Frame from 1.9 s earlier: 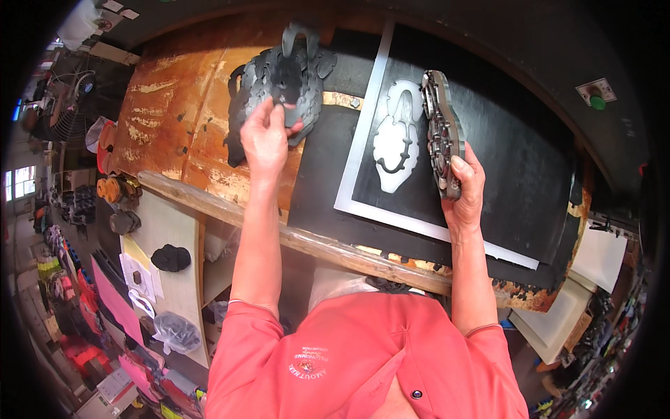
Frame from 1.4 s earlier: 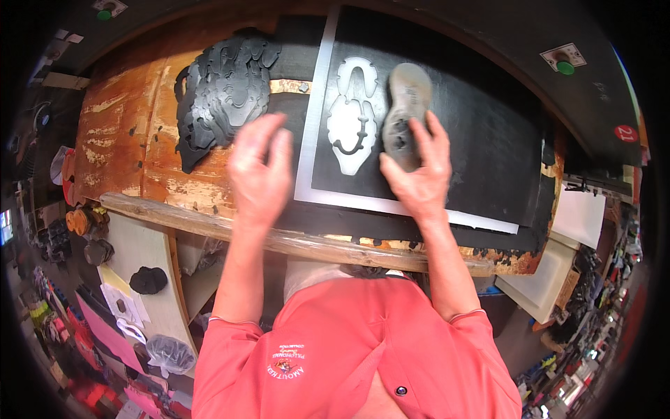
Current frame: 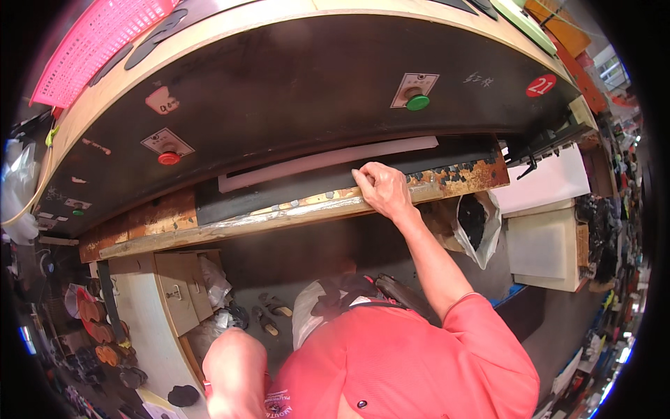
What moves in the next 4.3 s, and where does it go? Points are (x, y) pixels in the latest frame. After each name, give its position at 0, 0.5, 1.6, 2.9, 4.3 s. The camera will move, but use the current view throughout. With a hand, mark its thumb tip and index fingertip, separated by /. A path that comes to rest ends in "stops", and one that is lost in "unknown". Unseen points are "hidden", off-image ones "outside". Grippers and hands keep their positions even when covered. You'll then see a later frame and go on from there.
sole-shaped metal cutting die: hidden hidden (286, 198) (308, 196) (321, 195)
worn wooden sliding press table: (293, 197) (279, 205) (270, 275) stops
right hand: (359, 176)/(365, 180) (358, 181)/(364, 184) (286, 230)/(289, 195) (319, 205)/(321, 181) (328, 221)/(340, 197)

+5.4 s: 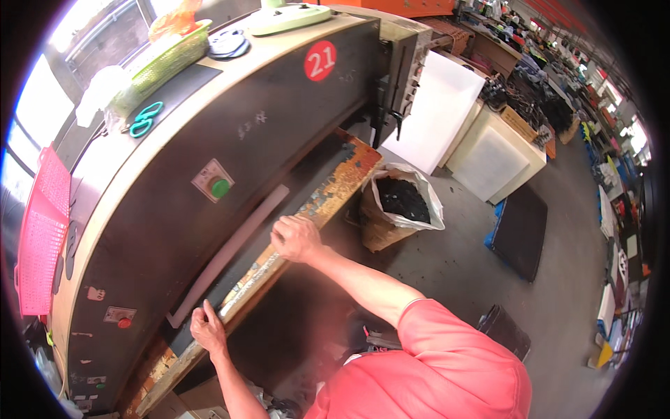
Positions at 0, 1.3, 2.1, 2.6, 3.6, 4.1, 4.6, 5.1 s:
sole-shaped metal cutting die: hidden (224, 269) (208, 258) (220, 247) (236, 241) (240, 234) (249, 236) (243, 238)
worn wooden sliding press table: (249, 274) (286, 293) (203, 322) (203, 322) (203, 322) (203, 322) (203, 322) (238, 320)
black cut-out sole piece: hidden hidden hidden (227, 262) (150, 299) (150, 314) hidden hidden
left hand: (204, 302)/(207, 319) (257, 339)/(263, 352) (215, 280)/(209, 268) (224, 267)/(219, 270) (137, 295)/(139, 294) (150, 312)/(146, 311) (214, 309)/(203, 300) (260, 322)/(258, 330)
right hand: (275, 232)/(280, 233) (313, 297)/(316, 294) (226, 278)/(218, 253) (228, 253)/(226, 237) (242, 247)/(238, 233) (241, 252)/(238, 228) (253, 261)/(246, 234) (244, 207)/(246, 204)

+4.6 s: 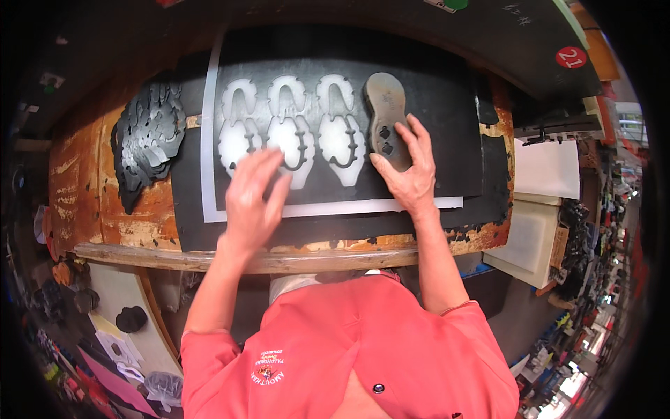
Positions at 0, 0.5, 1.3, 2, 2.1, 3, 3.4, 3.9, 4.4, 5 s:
sole-shaped metal cutting die: (388, 124) (375, 115) (375, 115) (375, 115) (375, 115) (406, 118) (407, 119) (405, 119) (411, 121) (375, 130)
large black material sheet: (351, 117) (351, 117) (351, 117) (351, 117) (351, 117) (351, 117) (351, 117) (351, 117) (351, 117) (335, 126)
worn wooden sliding press table: (283, 204) (300, 207) (315, 186) (275, 192) (272, 192) (281, 202) stops
black cut-out sole piece: hidden hidden hidden hidden hidden (394, 118) (386, 129) (207, 82) hidden hidden
left hand: (283, 177)/(279, 157) (322, 226)/(314, 236) (327, 186)/(307, 197) (322, 208)/(308, 220) (322, 208)/(310, 218) (406, 163)/(394, 133) (366, 135)/(366, 135) (178, 109)/(186, 112) (244, 133)/(229, 106) (224, 166)/(221, 132)
right hand: (374, 158)/(397, 126) (449, 121)/(452, 120) (413, 185)/(414, 185) (410, 170)/(414, 165) (387, 149)/(404, 126) (407, 124)/(405, 104) (412, 124)/(408, 104) (414, 128)/(409, 106) (408, 133)/(416, 112) (354, 159)/(376, 129)

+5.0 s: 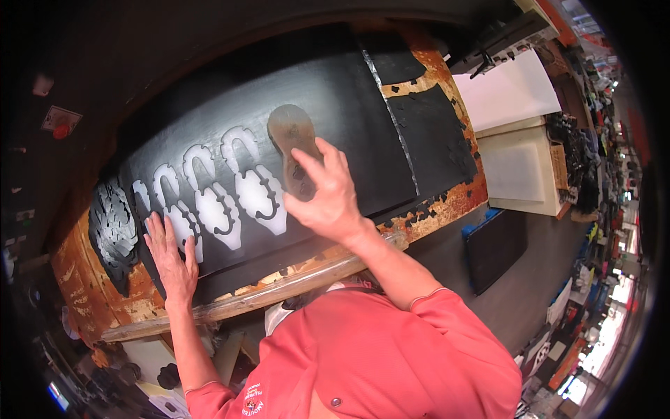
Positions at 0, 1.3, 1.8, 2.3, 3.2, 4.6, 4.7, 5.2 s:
sole-shaped metal cutting die: (296, 152) (308, 133) (310, 128) (293, 131) (284, 140) hidden hidden (287, 147)
large black material sheet: (272, 152) (259, 159) (253, 146) (252, 155) stops
worn wooden sliding press table: (267, 251) (267, 251) (267, 251) (267, 251) (267, 251) (249, 236) (249, 236) (246, 249)
left hand: (185, 239)/(166, 213) (281, 197)/(246, 157) (278, 185)/(241, 151) (277, 188)/(242, 153) (284, 267)/(275, 261) (279, 249)/(271, 258) (281, 250)/(272, 261) (291, 255)/(284, 267)
right hand: (289, 190)/(298, 149) (308, 162)/(314, 122) (393, 115)/(415, 85) (299, 170)/(305, 129) (296, 179)/(300, 137) (345, 211)/(347, 208) (348, 212)/(349, 209) (315, 173)/(324, 138)

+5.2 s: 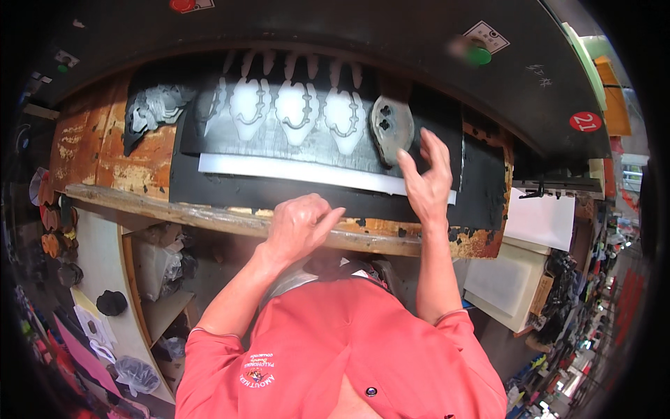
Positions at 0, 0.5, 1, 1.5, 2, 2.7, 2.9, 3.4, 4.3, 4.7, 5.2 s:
sole-shaped metal cutting die: (392, 120) (412, 118) (420, 118) (425, 118) (419, 121) (417, 120) (421, 119) (432, 118) (427, 126) (427, 146) (427, 146)
worn wooden sliding press table: (277, 189) (247, 179) (247, 179) (247, 179) (247, 179) (247, 179) (247, 179) (247, 179) (247, 179) (297, 192) (296, 205)
black cut-out sole piece: hidden hidden (410, 117) (416, 111) (357, 99) (190, 72) (178, 69) hidden hidden hidden hidden
left hand: (336, 210)/(323, 218) (363, 139)/(367, 120) (416, 153)/(410, 147) (404, 141)/(403, 140) (324, 101)/(325, 103) (166, 83)/(176, 90) (164, 79)/(150, 81) (294, 111)/(283, 86) (308, 210)/(310, 192) (313, 201)/(304, 208) (306, 201)/(290, 209)
right hand: (402, 154)/(421, 133) (408, 130)/(418, 107) (426, 127)/(425, 110) (434, 128)/(429, 111) (425, 133)/(428, 111) (419, 134)/(424, 112) (426, 135)/(429, 112) (414, 140)/(436, 111) (410, 139)/(436, 122) (475, 137)/(479, 135) (407, 208)/(409, 207)

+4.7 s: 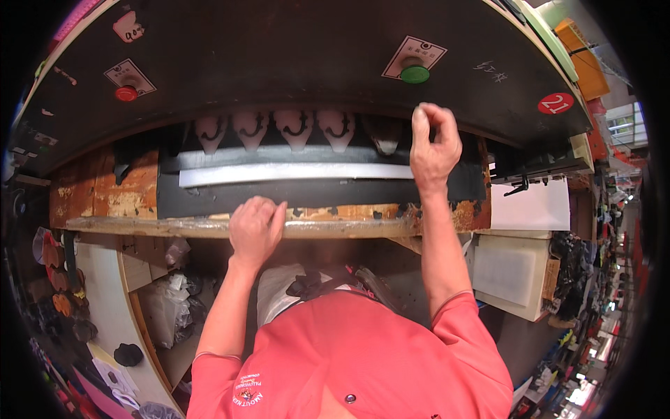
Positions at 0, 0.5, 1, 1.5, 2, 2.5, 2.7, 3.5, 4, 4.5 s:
sole-shaped metal cutting die: (384, 136) (384, 136) (384, 136) (384, 136) (387, 119) (404, 120) (410, 121) (410, 123) (411, 124) (419, 120)
large black material sheet: (298, 141) (298, 141) (298, 141) (298, 141) (298, 141) (298, 141) (298, 141) (298, 141) (298, 141) (294, 124)
worn wooden sliding press table: (272, 204) (272, 216) (266, 211) (265, 208) (270, 188) stops
black cut-out sole piece: hidden hidden hidden hidden hidden (395, 117) (399, 114) (156, 110) (151, 106) hidden
left hand: (282, 206)/(274, 213) (275, 207)/(263, 218) (278, 206)/(266, 216) (284, 218)/(272, 227) (351, 161)/(356, 135) (404, 159)/(394, 149) (396, 153)/(393, 155) (148, 125)/(149, 129) (220, 120)/(205, 98) (323, 155)/(322, 149)
right hand: (416, 109)/(420, 106) (375, 198)/(378, 198) (382, 197)/(384, 196) (396, 174)/(403, 162) (381, 131)/(392, 110) (409, 125)/(407, 112) (414, 124)/(410, 112) (418, 129)/(415, 117) (414, 132)/(417, 117) (439, 125)/(419, 112)

